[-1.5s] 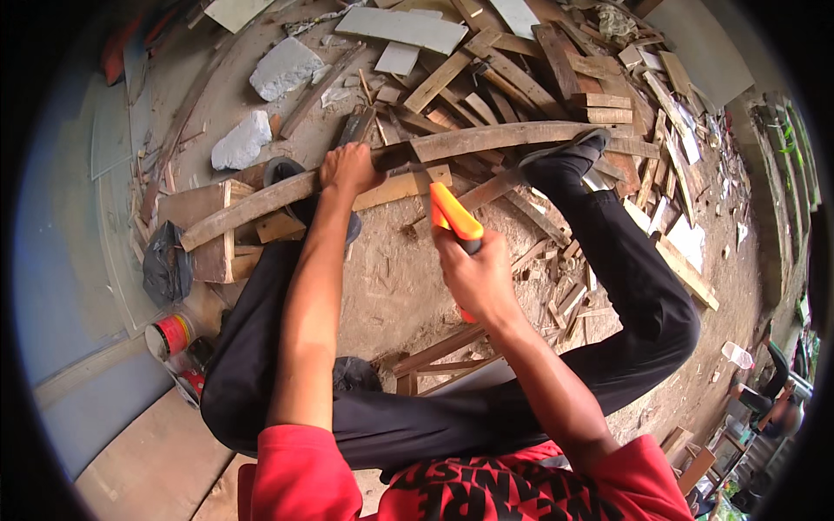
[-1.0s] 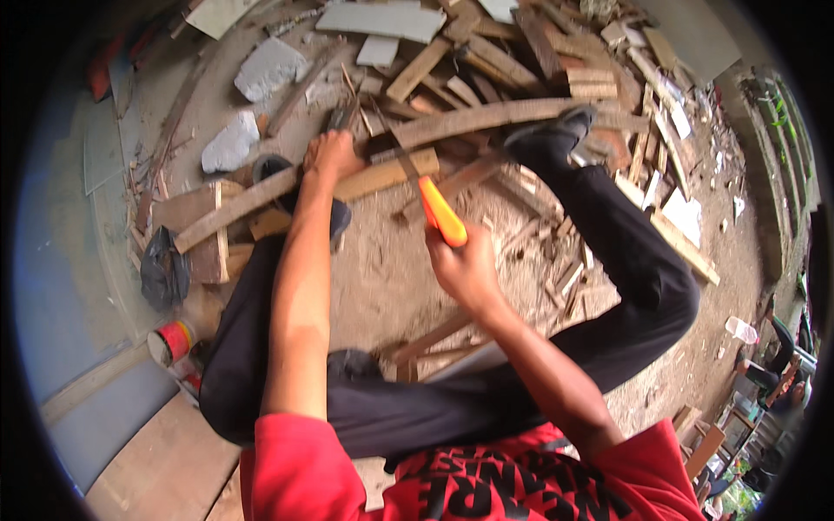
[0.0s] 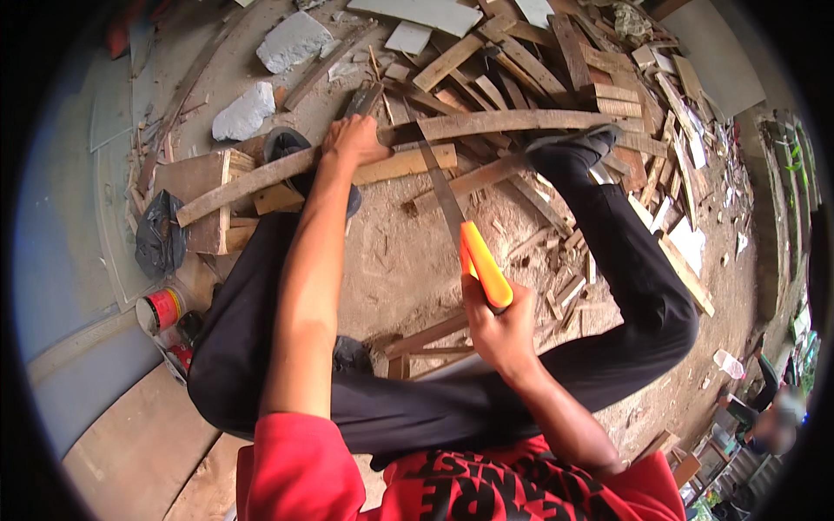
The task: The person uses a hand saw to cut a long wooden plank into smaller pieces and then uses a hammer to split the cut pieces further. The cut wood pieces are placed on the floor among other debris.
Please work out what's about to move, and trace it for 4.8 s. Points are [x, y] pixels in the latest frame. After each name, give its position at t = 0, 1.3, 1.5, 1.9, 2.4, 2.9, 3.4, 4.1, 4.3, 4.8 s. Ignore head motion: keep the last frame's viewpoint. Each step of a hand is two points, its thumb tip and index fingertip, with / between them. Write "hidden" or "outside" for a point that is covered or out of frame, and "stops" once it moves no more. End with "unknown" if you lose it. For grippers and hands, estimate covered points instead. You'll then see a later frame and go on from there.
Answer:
hand saw with orange handle: [467, 234] [467, 201] [459, 182] [459, 176] [483, 240] [478, 212] [459, 167] [442, 138] [462, 152] [465, 175]
weathered wooden plank: [388, 135] [408, 137] [402, 132] [403, 130] [396, 123] [401, 128] [406, 130] [373, 107] [390, 112] [394, 127]
left hand: [384, 150]/[365, 133] [397, 156]/[378, 137] [393, 151]/[379, 133] [395, 145]/[383, 128] [389, 140]/[377, 127] [393, 140]/[381, 134] [398, 140]/[382, 130] [372, 117]/[366, 109] [398, 137]/[371, 88] [406, 155]/[384, 112]
right hand: [461, 261]/[457, 270] [467, 241]/[467, 256] [458, 228]/[459, 237] [458, 217]/[459, 226] [483, 287]/[479, 298] [480, 260]/[480, 269] [451, 194]/[453, 209] [439, 170]/[450, 190] [460, 186]/[468, 205] [464, 216]/[473, 240]

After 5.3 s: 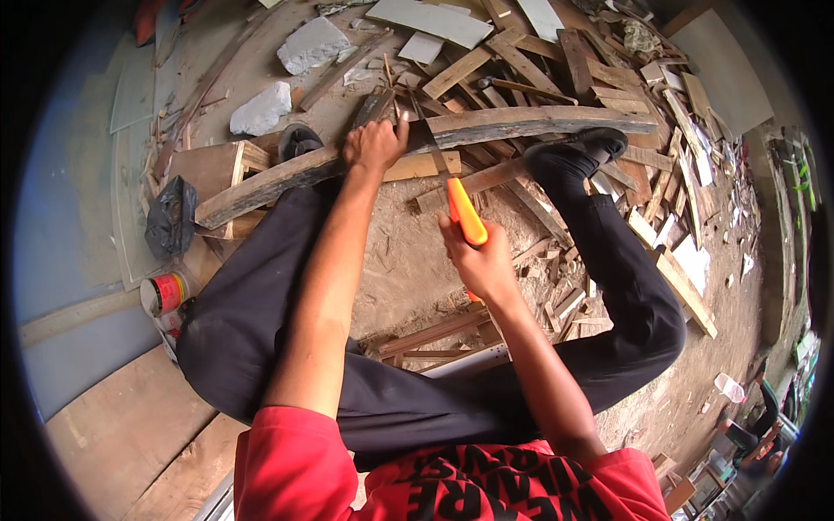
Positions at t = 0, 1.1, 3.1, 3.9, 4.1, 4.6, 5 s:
hand saw with orange handle: [455, 193] [472, 226] [451, 182] [451, 141] [450, 171] [446, 117] [453, 185]
left hand: [406, 116]/[385, 135] [389, 110]/[378, 123] [398, 115]/[385, 133] [403, 122]/[388, 134] [396, 114]/[381, 125] [399, 112]/[384, 128] [403, 109]/[385, 128]
right hand: [443, 220]/[450, 243] [469, 272]/[469, 284] [442, 220]/[448, 233] [450, 167]/[451, 176] [446, 210]/[446, 213] [424, 126]/[440, 157] [447, 208]/[453, 227]

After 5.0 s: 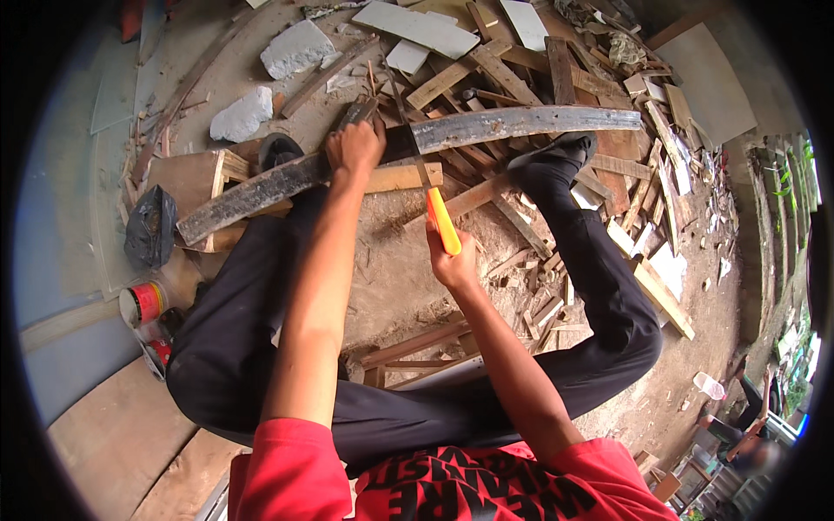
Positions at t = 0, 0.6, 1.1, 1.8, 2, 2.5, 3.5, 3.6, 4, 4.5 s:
hand saw with orange handle: [434, 202] [464, 226] [419, 159] [457, 213] [425, 151] [426, 174] [437, 184] [442, 192] [454, 213] [453, 197]
left hand: [383, 122]/[364, 141] [378, 116]/[364, 138] [368, 118]/[360, 138] [371, 125]/[359, 139] [376, 126]/[365, 140] [371, 120]/[357, 124] [374, 149]/[365, 140] [376, 151]/[366, 140] stops
right hand: [428, 225]/[433, 243] [462, 282]/[472, 291] [410, 199]/[423, 214] [452, 265]/[458, 280] [421, 179]/[427, 187] [425, 205]/[429, 211] [439, 225]/[445, 242] [445, 233]/[452, 250] [469, 266]/[473, 282] [469, 247]/[471, 262]

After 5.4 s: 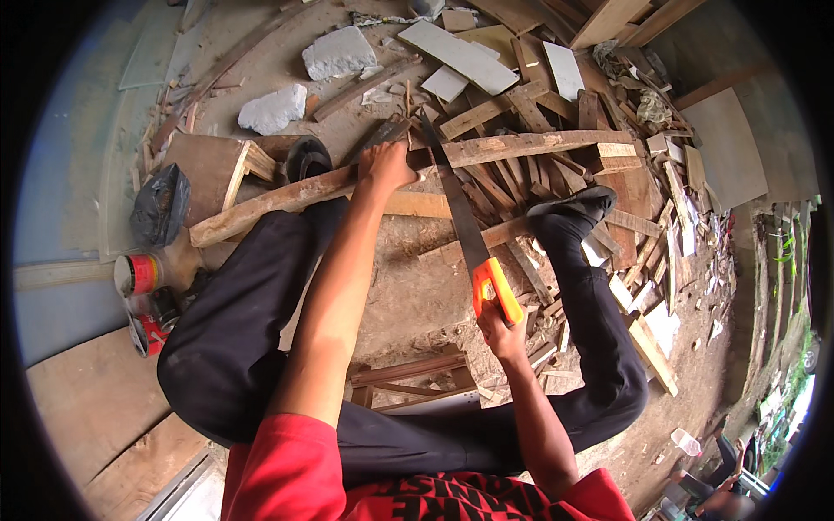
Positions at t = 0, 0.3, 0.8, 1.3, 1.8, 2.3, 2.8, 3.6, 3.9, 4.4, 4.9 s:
hand saw with orange handle: [477, 254] [472, 244] [476, 254] [475, 256] [460, 189] [456, 183] [465, 248] [527, 179] [565, 200] [629, 97] [604, 164]
weathered wooden plank: [413, 160] [411, 158] [413, 156] [411, 163] [412, 162] [414, 164] [405, 168] [282, 175] [283, 136] [121, 324] [191, 320]
left hand: [412, 173]/[399, 156] [413, 173]/[396, 161] [411, 176]/[393, 162] [415, 174]/[394, 161] [419, 177]/[399, 166] [414, 180]/[396, 167] [408, 184]/[391, 171] [386, 155]/[378, 136] [295, 173]/[305, 130] [85, 287]/[84, 228] [130, 279]/[128, 207]
right hand: [486, 305]/[485, 320] [477, 292]/[477, 308] [481, 308]/[483, 324] [472, 299]/[472, 311] [462, 240]/[463, 253] [455, 232]/[459, 247] [462, 301]/[461, 308] [511, 240]/[505, 245] [531, 216]/[530, 235] [599, 115]/[613, 110] [593, 143]/[583, 161]

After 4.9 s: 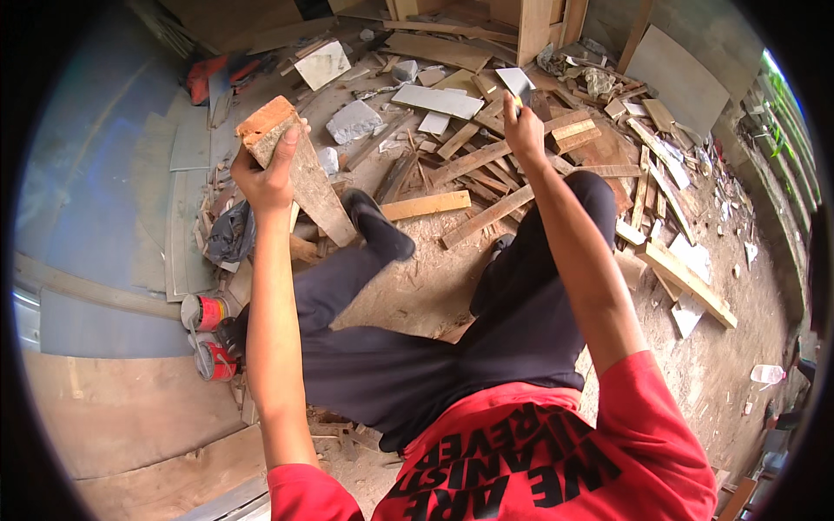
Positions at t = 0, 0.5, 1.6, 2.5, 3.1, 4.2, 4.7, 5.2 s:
hand saw with orange handle: [516, 104] [571, 159] [567, 167] stops
weathered wooden plank: [302, 172] [376, 158] [331, 205] [314, 202] [319, 192] [328, 182] [334, 183] [338, 179]
sawn plank offcut: [495, 150] [495, 150] [495, 150] [495, 150] [486, 68] [457, 114] stops
claw hammer with wooden handle: hidden hidden hidden [507, 198] [489, 104] [303, 129] [333, 158] [330, 151]
left hand: [290, 130]/[287, 118] [356, 138]/[354, 122] [280, 183]/[276, 185] [321, 186]/[308, 180] [334, 184]/[323, 173] [342, 176]/[329, 167] [347, 173]/[337, 165] [353, 176]/[339, 165]
right hand: [503, 96]/[514, 116] [537, 205]/[557, 202] [526, 164]/[529, 160] [501, 192]/[516, 198] [495, 117]/[509, 123] [353, 148]/[374, 147] [376, 169]/[397, 159] [370, 163]/[394, 154]

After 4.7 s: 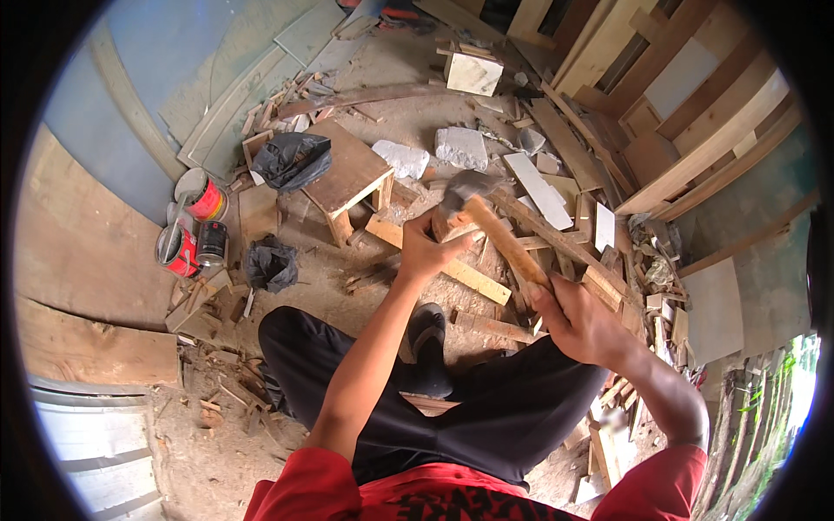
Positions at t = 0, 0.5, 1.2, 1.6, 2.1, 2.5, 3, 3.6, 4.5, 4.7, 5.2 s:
weathered wooden plank: [452, 228] [460, 229] [395, 248] [449, 247] [437, 269] [435, 268] [443, 263] [403, 295] [411, 302] [420, 286] [459, 288]
claw hammer with wooden handle: [502, 237] [510, 232] [540, 243] [557, 259] [538, 249] [534, 244] [556, 257] [530, 274] [530, 295] [533, 282] [537, 242]
left hand: [474, 234]/[466, 213] [477, 242]/[469, 217] [252, 285]/[262, 264] [353, 285]/[383, 276] [365, 303]/[386, 300] [368, 298]/[386, 293] [326, 286]/[349, 272] [295, 287]/[311, 266] [298, 301]/[325, 267] [317, 302]/[343, 271] [345, 281]/[358, 270]
right hand: [540, 297]/[549, 291] [542, 290]/[557, 292] [519, 254]/[501, 241] [544, 246]/[519, 245] [512, 253]/[504, 229] [507, 252]/[494, 232] [549, 260]/[528, 237] [521, 271]/[502, 264] [524, 296]/[505, 276] [523, 274]/[508, 256] [514, 250]/[501, 247]

